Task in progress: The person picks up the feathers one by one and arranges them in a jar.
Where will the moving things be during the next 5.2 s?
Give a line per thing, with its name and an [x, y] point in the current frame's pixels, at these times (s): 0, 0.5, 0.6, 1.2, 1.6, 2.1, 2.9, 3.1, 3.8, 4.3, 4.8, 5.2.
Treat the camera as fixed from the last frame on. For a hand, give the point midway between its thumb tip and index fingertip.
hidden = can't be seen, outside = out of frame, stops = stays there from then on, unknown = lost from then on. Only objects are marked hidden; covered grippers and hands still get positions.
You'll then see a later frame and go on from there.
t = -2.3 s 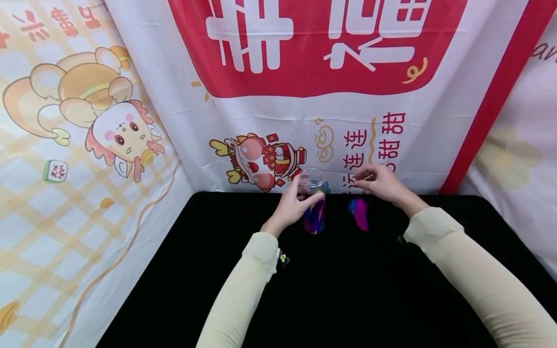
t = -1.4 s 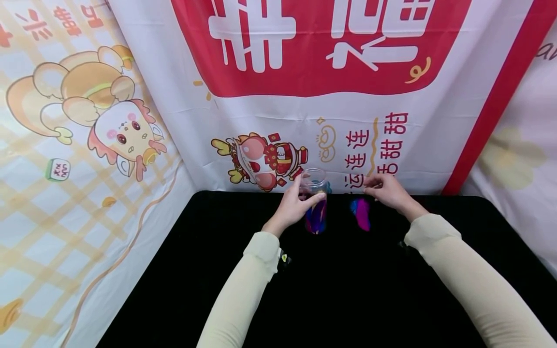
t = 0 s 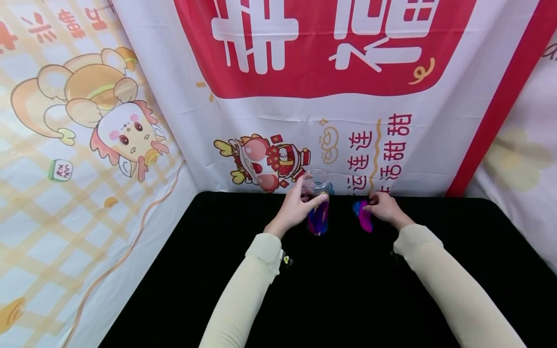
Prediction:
magenta feather: [366, 217] [365, 217] [365, 217] [366, 217] [369, 215] [370, 212] [370, 209] [369, 207] [365, 200] [363, 195] [361, 190] [359, 186]
right hand: [362, 202] [360, 205] [360, 205] [362, 204] [366, 201] [369, 198] [368, 193] [368, 192] [363, 185] [362, 179] [361, 174] [361, 169]

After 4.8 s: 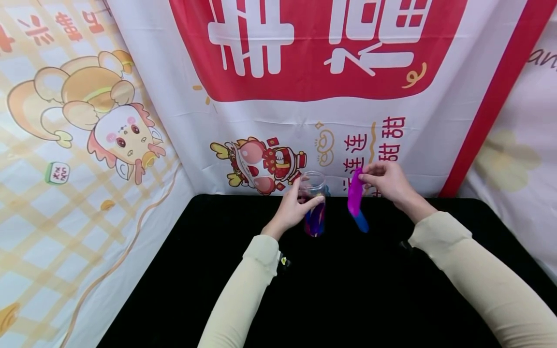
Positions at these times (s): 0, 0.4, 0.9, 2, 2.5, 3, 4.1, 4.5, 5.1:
magenta feather: [355, 191] [354, 187] [351, 180] [333, 161] [326, 159] [321, 163] [315, 178] [315, 182] [317, 214]
right hand: [356, 176] [355, 171] [353, 161] [339, 145] [331, 143] [325, 149] [312, 164] [311, 168] [311, 171]

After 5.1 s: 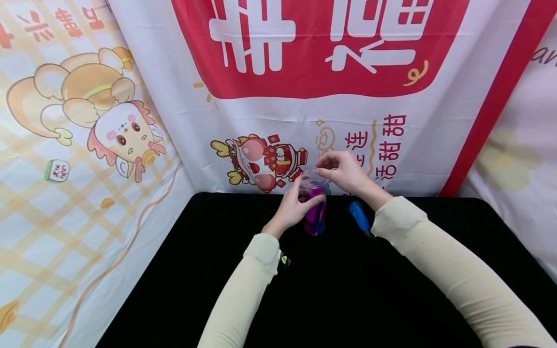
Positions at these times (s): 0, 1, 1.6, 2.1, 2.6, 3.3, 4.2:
right hand: [311, 169] [325, 170] [338, 176] [349, 185] [354, 192] [355, 202] [352, 207]

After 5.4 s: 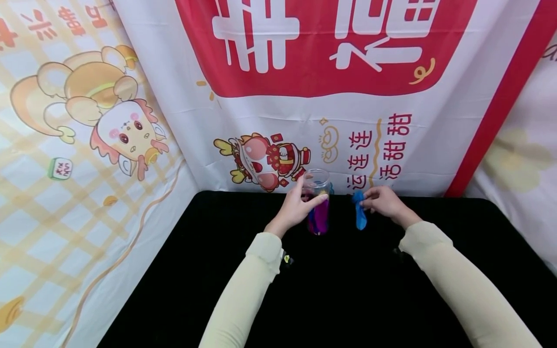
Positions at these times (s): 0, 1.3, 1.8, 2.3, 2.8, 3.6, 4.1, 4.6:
blue feather: [359, 210] [356, 191] [355, 186] [350, 177] [346, 171] [338, 159] [323, 162] [321, 169]
right hand: [356, 202] [353, 184] [352, 178] [348, 169] [344, 162] [337, 151] [321, 154] [317, 162]

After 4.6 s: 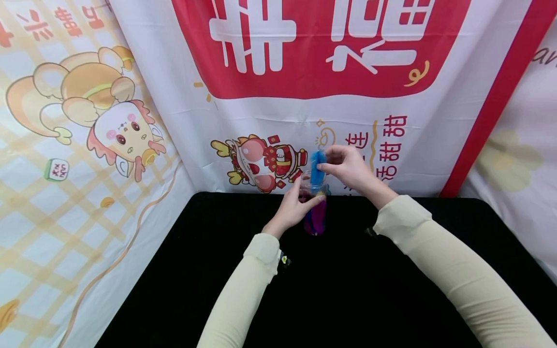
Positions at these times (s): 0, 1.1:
blue feather: [318, 170] [315, 212]
right hand: [314, 163] [330, 166]

